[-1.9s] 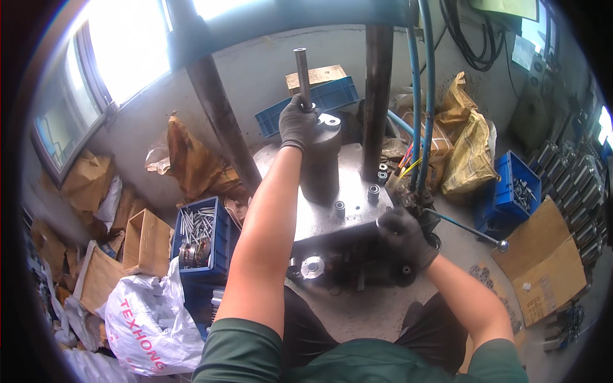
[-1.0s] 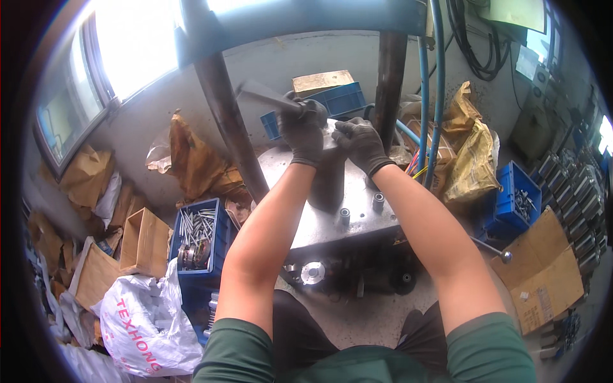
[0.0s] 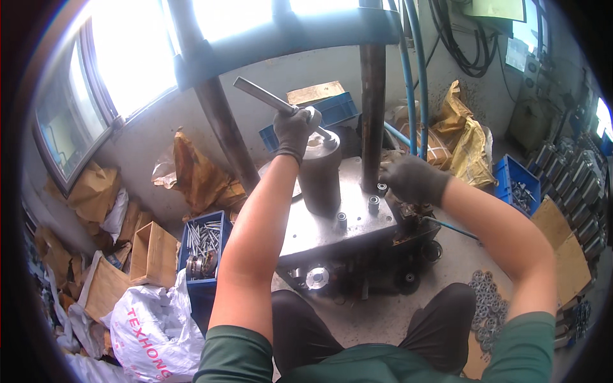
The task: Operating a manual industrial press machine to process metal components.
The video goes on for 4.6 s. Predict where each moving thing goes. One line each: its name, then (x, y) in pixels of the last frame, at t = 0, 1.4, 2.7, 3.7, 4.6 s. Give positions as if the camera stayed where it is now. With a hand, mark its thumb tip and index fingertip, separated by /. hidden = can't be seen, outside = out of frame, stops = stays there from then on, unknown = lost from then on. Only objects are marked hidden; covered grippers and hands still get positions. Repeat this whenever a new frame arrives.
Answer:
steel pressing tube: (264, 97) (281, 75) (316, 64) stops
steel shaft with rotor: (311, 121) (314, 114) (328, 110) stops
blue press lever with chrome knob: (462, 231) (461, 183) (457, 226) (456, 241) (461, 228)
left hand: (305, 111)/(300, 112) (312, 105)/(308, 100) (336, 104)/(326, 95) stops
right hand: (393, 190)/(384, 181) (455, 130)/(455, 126) (463, 250)/(458, 233) (469, 276)/(466, 272) (479, 233)/(477, 223)

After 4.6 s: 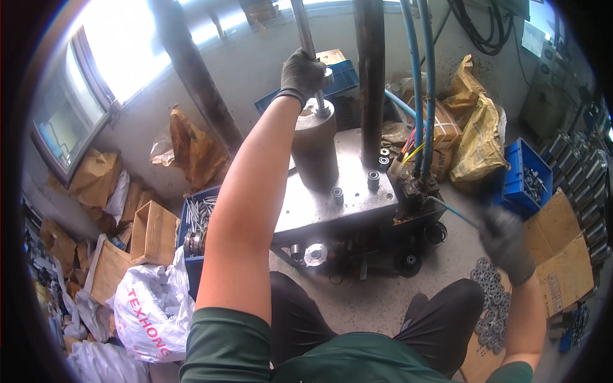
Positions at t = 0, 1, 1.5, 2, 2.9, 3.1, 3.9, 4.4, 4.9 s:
steel pressing tube: (304, 31) (305, 30) (300, 29) (299, 28) (301, 29) (302, 29) (303, 31) (302, 30) (253, 148)
steel shaft with rotor: (319, 80) (318, 80) (316, 79) (316, 79) (317, 79) (317, 79) (318, 79) (316, 79) (307, 128)
blue press lever with chrome knob: (465, 216) (457, 217) (456, 224) (456, 225) (456, 224) (458, 226) (462, 210) (461, 163) (465, 186)
left hand: (328, 69)/(314, 61) (324, 68)/(315, 63) (321, 66)/(313, 62) (319, 65)/(314, 64) (319, 67)/(313, 64) (325, 69)/(314, 62) (320, 66)/(312, 62) (323, 70)/(312, 63) (305, 121)/(301, 116)
right hand: (485, 223)/(483, 211) (476, 238)/(468, 210) (473, 261)/(467, 252) (474, 261)/(470, 251) (474, 259)/(470, 250) (474, 268)/(470, 260) (494, 199)/(492, 190) (471, 100)/(470, 95) (488, 137)/(488, 133)

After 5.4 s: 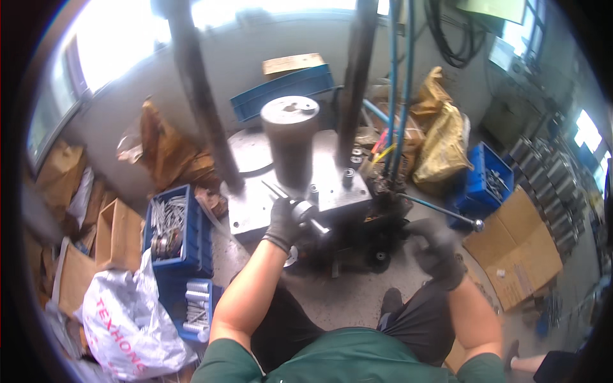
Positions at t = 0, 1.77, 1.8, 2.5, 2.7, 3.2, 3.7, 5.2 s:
left hand: (289, 196)/(300, 198) (399, 245)/(397, 244) (399, 247)/(397, 245) (393, 258)/(399, 255) (394, 264)/(402, 254) (222, 257)/(221, 251) (269, 380)/(259, 379) (280, 366)/(278, 367)

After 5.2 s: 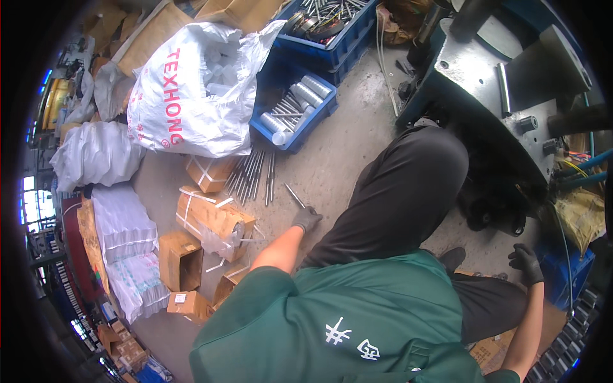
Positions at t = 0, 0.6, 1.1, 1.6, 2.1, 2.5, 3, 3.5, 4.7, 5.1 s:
slim steel shaft: (297, 198) (439, 26) (532, 146) (523, 167) (526, 166) (531, 170) (498, 277) (470, 324) (467, 301) (461, 298)
small ball bearing: hidden hidden hidden hidden (553, 149) (546, 168) hidden hidden hidden hidden
left hand: (319, 216)/(315, 216) (462, 98)/(436, 42) (531, 165)/(524, 161) (513, 179)/(511, 172) (516, 180)/(513, 172) (521, 178)/(519, 175) (515, 195)/(521, 190) (479, 192)/(488, 189) (446, 194)/(453, 186) (439, 191)/(443, 182)
right hand: (519, 248)/(514, 245) (549, 206)/(546, 187) (550, 171)/(555, 158) (540, 145)/(547, 137) (553, 154)/(552, 148) (552, 175)/(554, 162) (530, 217)/(522, 209) (479, 318)/(474, 317) (467, 289)/(467, 292) (461, 284)/(463, 290)

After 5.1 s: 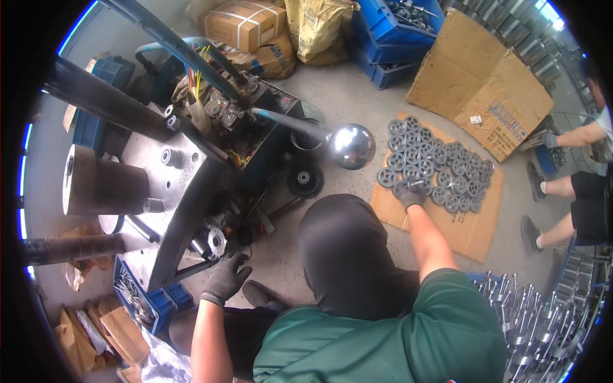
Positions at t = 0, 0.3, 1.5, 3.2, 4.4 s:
steel pressing tube: (142, 228) (142, 228) (142, 228) (35, 205) (52, 120)
slim steel shaft: (416, 184) (390, 189) (185, 231) hidden hidden
round grey rotor core: (403, 189) (403, 181) (234, 253) (77, 213) (76, 156)
left hand: (249, 271)/(245, 260) (252, 268)/(248, 256) (217, 239)/(216, 232) (64, 197)/(60, 196) (71, 143)/(69, 142)
right hand: (398, 185)/(407, 180) (399, 176)/(402, 177) (238, 200)/(234, 187) (301, 206)/(269, 210) (242, 257)/(236, 238)

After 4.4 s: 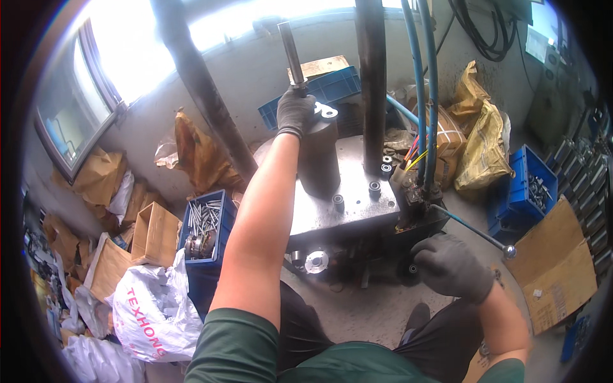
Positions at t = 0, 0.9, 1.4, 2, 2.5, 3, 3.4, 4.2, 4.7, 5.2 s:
blue press lever with chrome knob: (471, 227) (457, 240) (456, 240) (456, 239) (457, 240) (457, 238) (467, 192) (457, 234) (458, 241) (459, 233)
left hand: (309, 95)/(305, 91) (310, 78)/(306, 81) (306, 78)/(304, 79) (305, 78)/(304, 79) (306, 77)/(305, 77) (305, 78)/(306, 79) (296, 82)/(304, 79) (293, 86)/(304, 80) (290, 88)/(300, 81) (292, 80)/(301, 80)
right hand: (417, 276)/(420, 265) (460, 296)/(467, 286) (472, 285)/(470, 280) (469, 280)/(472, 277) (469, 280)/(471, 279) (476, 280)/(473, 276) (497, 136)/(498, 130) (474, 277)/(468, 244) (471, 287)/(471, 282) (473, 273)/(473, 269)

